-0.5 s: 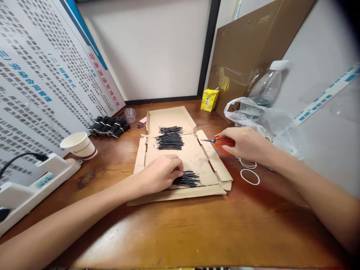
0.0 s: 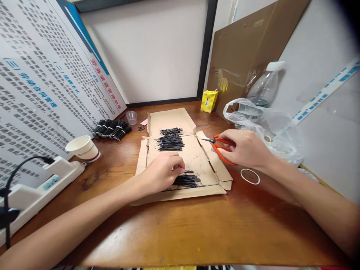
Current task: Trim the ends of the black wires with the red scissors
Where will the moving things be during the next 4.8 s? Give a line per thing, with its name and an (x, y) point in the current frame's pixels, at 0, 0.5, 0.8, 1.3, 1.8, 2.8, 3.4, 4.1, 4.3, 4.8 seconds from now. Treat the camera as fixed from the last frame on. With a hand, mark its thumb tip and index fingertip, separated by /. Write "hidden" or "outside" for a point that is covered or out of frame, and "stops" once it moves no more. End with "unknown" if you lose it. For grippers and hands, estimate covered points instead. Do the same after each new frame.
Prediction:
red-handled scissors: (218, 145) (220, 151) (220, 151) (217, 151) (213, 162) (214, 164) stops
left hand: (181, 168)/(183, 173) (178, 165)/(181, 168) (185, 168)/(185, 171) (178, 165)/(181, 170) (184, 159)/(188, 163) stops
right hand: (219, 146)/(220, 144) (219, 150)/(217, 147) (217, 151)/(216, 147) (216, 152)/(216, 150) (209, 163)/(210, 161) (213, 165)/(217, 169) (214, 166)/(215, 169) (216, 164)/(218, 169) (216, 164)/(216, 168) (214, 166)/(214, 167)

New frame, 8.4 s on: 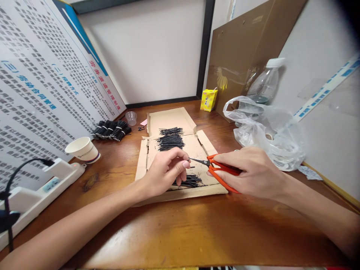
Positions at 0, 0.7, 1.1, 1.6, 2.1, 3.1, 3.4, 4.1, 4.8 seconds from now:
red-handled scissors: (214, 167) (214, 169) (215, 168) (214, 166) (220, 157) (216, 154) stops
short black wire: (182, 158) (182, 159) (183, 159) (182, 158) (177, 148) hidden hidden hidden hidden
short black wire: (191, 167) (191, 167) (191, 167) (191, 167) (191, 167) (189, 166) (183, 151) stops
left hand: (189, 163)/(188, 166) (189, 163)/(188, 165) (189, 162)/(187, 165) (189, 163)/(186, 166) (177, 150)/(181, 150) (187, 165)/(187, 168) (187, 152)/(190, 154) (190, 152)/(191, 155) (188, 149)/(190, 153)
right hand: (215, 166)/(217, 170) (214, 168)/(215, 170) (215, 167)/(214, 168) (216, 165)/(217, 170) (219, 155)/(221, 159) (216, 153)/(217, 156) (217, 155)/(218, 157) (216, 159)/(217, 161) (217, 156)/(215, 157)

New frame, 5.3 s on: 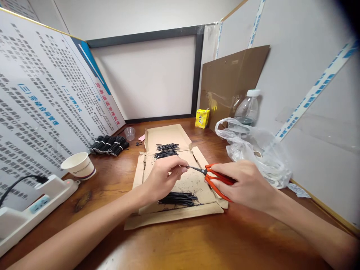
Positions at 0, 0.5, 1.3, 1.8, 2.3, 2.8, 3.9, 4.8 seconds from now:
short black wire: hidden hidden hidden (182, 177) (181, 166) (181, 165) hidden hidden
left hand: (185, 168)/(188, 172) (175, 167)/(178, 171) (181, 194)/(181, 196) (178, 177)/(182, 182) (185, 169)/(186, 173) (184, 169)/(188, 175) (183, 194)/(184, 197) (188, 171)/(188, 174)

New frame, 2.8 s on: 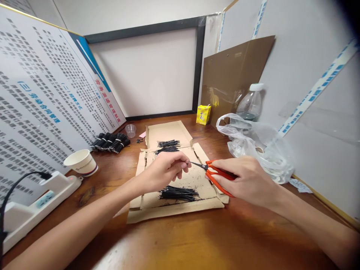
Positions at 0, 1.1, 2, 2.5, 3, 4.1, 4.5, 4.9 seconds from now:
left hand: (185, 165)/(189, 171) (184, 190)/(184, 192) (188, 167)/(188, 170) (190, 167)/(190, 171) (190, 166)/(187, 167) stops

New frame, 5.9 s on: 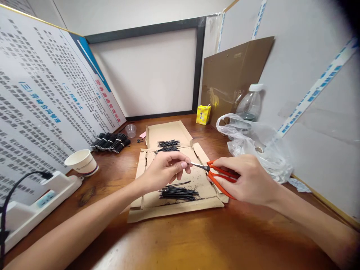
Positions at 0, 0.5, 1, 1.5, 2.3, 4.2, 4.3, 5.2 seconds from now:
red-handled scissors: (214, 173) (213, 173) (213, 172) (213, 173) (213, 168) hidden (220, 164) (216, 170)
short black wire: (179, 184) (179, 184) (179, 184) (179, 184) (179, 184) (180, 163) (181, 162) (186, 162)
left hand: (188, 164)/(190, 167) (188, 164)/(191, 170) (188, 164)/(191, 169) (188, 165)/(192, 169) (177, 162)/(180, 164) (181, 165)/(184, 169) (183, 165)/(186, 168) (193, 165)/(194, 173)
right hand: (216, 172)/(213, 174) (215, 171)/(212, 174) (214, 170)/(213, 175) (215, 173)/(212, 175) (213, 165)/(212, 168) unknown

